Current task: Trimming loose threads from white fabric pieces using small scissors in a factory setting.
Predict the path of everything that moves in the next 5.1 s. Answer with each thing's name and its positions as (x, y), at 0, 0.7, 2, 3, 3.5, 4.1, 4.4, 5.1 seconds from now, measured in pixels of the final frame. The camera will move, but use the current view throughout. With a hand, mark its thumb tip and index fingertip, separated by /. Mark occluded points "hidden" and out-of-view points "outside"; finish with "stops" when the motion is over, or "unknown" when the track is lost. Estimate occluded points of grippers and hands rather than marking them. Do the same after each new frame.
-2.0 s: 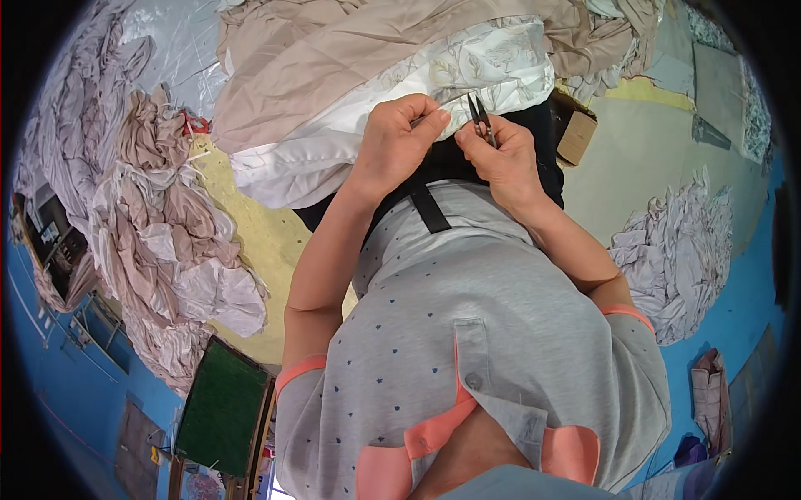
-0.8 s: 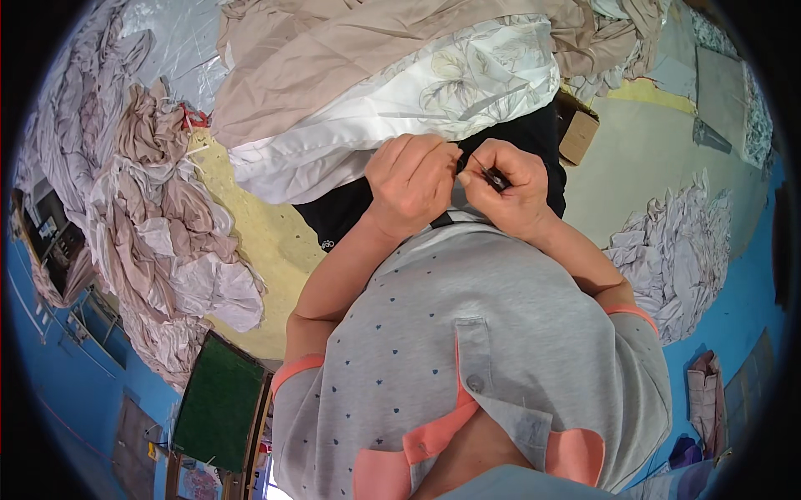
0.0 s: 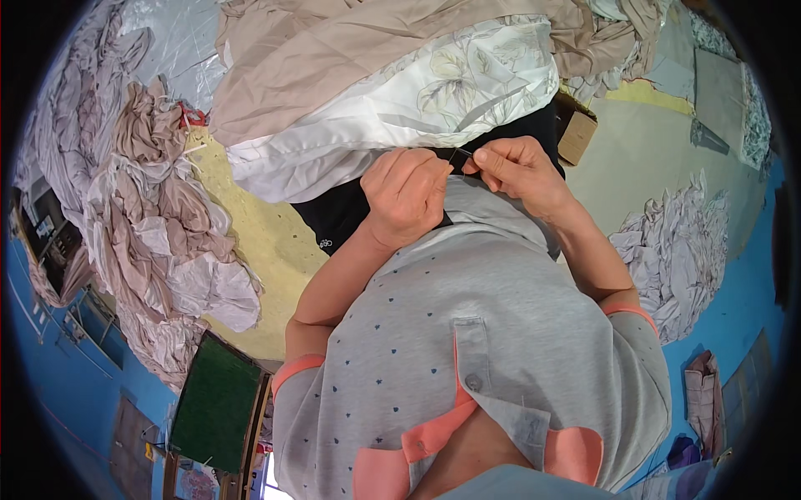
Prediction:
small black thread scissors: (467, 154) (487, 132) (504, 137) (492, 138) (478, 132) (499, 161) (492, 183) (476, 179)
left hand: (441, 165)/(439, 167) (431, 171)/(436, 163) (435, 117)/(429, 128) (435, 110)/(429, 122) (441, 116)/(435, 125) (444, 160)/(441, 156) (457, 153)/(468, 156) (451, 176)/(455, 188)
right hand: (477, 152)/(471, 177) (497, 137)/(482, 149) (472, 142)/(474, 153) (456, 147)/(466, 145) (453, 141)/(460, 149) (471, 165)/(477, 169) (474, 180)/(476, 178) (486, 184)/(493, 198)

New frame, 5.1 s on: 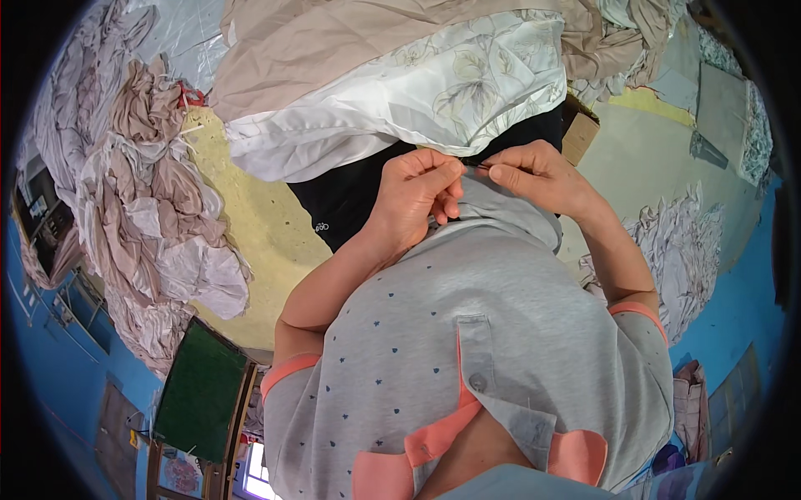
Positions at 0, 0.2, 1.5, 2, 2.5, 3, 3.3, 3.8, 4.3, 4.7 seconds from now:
small black thread scissors: (481, 167) (479, 167) (537, 167) (613, 154) (620, 155) (551, 140) (537, 123) (554, 145) (563, 165) (535, 149)
white floral and beige fabric piece: (398, 85) (397, 86) (401, 71) (401, 71) (401, 71) (417, 58) (410, 59) (413, 61) (425, 62) (424, 66)
left hand: (456, 163)/(459, 176) (460, 170)/(461, 180) (494, 183)/(494, 194) (438, 137)/(438, 129) (555, 180)/(545, 174) (521, 126)/(526, 113) (504, 107)/(506, 88) (517, 115)/(512, 127) (535, 140)/(551, 130) (502, 140)/(505, 138)
right hand: (491, 173)/(497, 189) (487, 172)/(491, 184) (507, 188)/(497, 162) (601, 145)/(603, 148) (598, 140)/(592, 127) (531, 133)/(540, 121) (521, 122)/(534, 115) (534, 143)/(542, 147) (542, 148)/(551, 155) (545, 159)/(525, 160)

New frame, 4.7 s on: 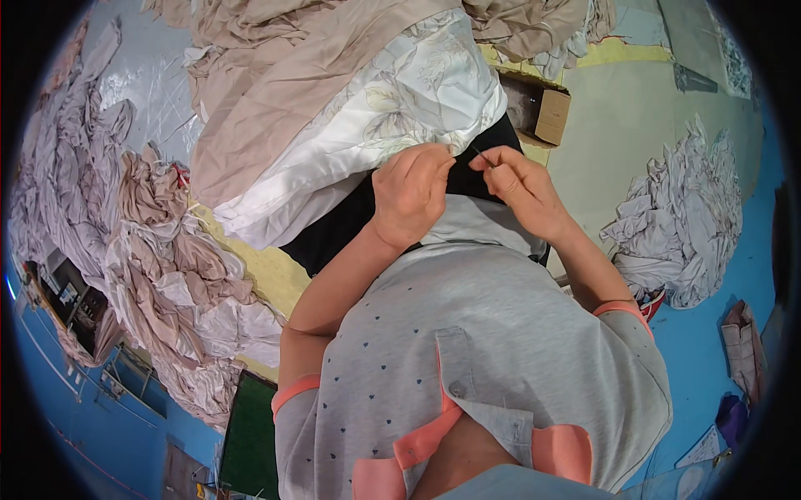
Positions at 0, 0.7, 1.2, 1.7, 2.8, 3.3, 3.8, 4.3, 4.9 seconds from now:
small black thread scissors: (482, 156) (462, 172) (461, 171) (487, 166) (520, 101) (507, 83) (525, 59) (546, 19) (538, 2)
white floral and beige fabric piece: (358, 110) (360, 112) (360, 112) (359, 109) (357, 99) (358, 85) (333, 105) (319, 103) (297, 113)
left hand: (444, 159)/(445, 158) (442, 177)/(443, 175) (441, 177)/(443, 174) (465, 190)/(469, 184) (387, 155)/(376, 145) (217, 203)/(223, 200) (157, 238)/(160, 237) (186, 214)/(187, 213) (192, 208)/(196, 209)
right hand: (493, 164)/(477, 169) (472, 174)/(465, 190) (471, 174)/(465, 189) (478, 181)/(469, 178) (507, 112)/(494, 87) (491, 97)/(492, 93) (507, 71)/(514, 76) (520, 28)/(524, 28) (515, 11)/(519, 11)

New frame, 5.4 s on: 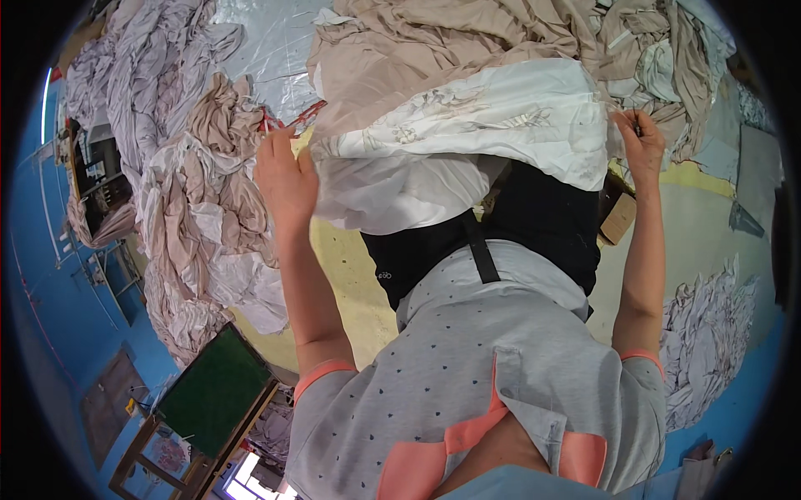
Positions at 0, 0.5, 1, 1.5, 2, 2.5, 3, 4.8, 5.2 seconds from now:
small black thread scissors: (637, 124) (634, 121) (523, 173) (553, 164) (544, 176) (541, 184) (562, 178) (500, 232) (500, 230)
white floral and beige fabric piece: (448, 127) (459, 123) (469, 121) (471, 126) (477, 127) (477, 128) (479, 129) (462, 139) (459, 140)
left hand: (309, 145)/(302, 135) (475, 132)/(472, 126) (486, 154)/(487, 166) (490, 161)/(493, 171) (496, 163)/(497, 171) (497, 166)/(496, 174) (522, 196)/(530, 176) (488, 227)/(481, 225) (486, 230)/(485, 230)
right hand: (617, 116)/(621, 120) (612, 113)/(615, 116) (503, 176)/(512, 161) (523, 172)/(526, 179) (516, 175)/(518, 168) (518, 187)/(522, 192) (536, 184)/(538, 191) (511, 226)/(500, 255) (509, 226)/(504, 250)

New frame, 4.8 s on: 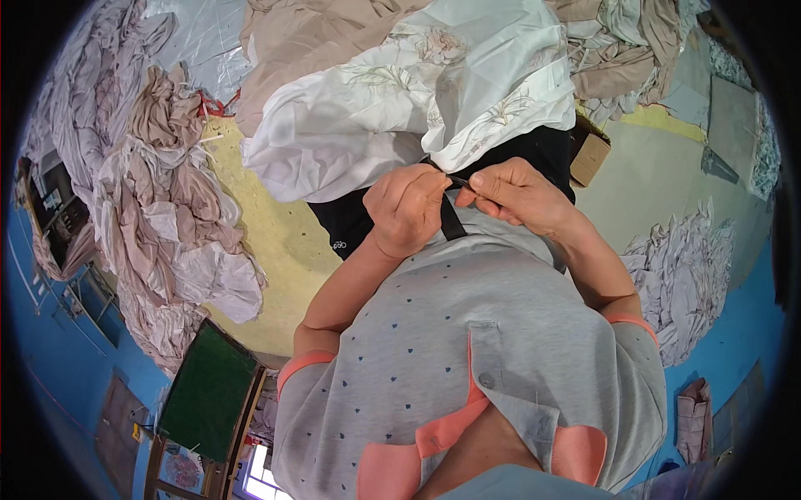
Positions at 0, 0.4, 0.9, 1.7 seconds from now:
small black thread scissors: (462, 182) (462, 180) (465, 177) (584, 190)
left hand: (447, 178)/(439, 176) (446, 182)/(444, 181) (448, 180)/(445, 180) (504, 182)/(509, 180)
right hand: (473, 175)/(465, 208) (471, 174)/(468, 202) (474, 176)/(478, 196) (566, 171)/(568, 171)

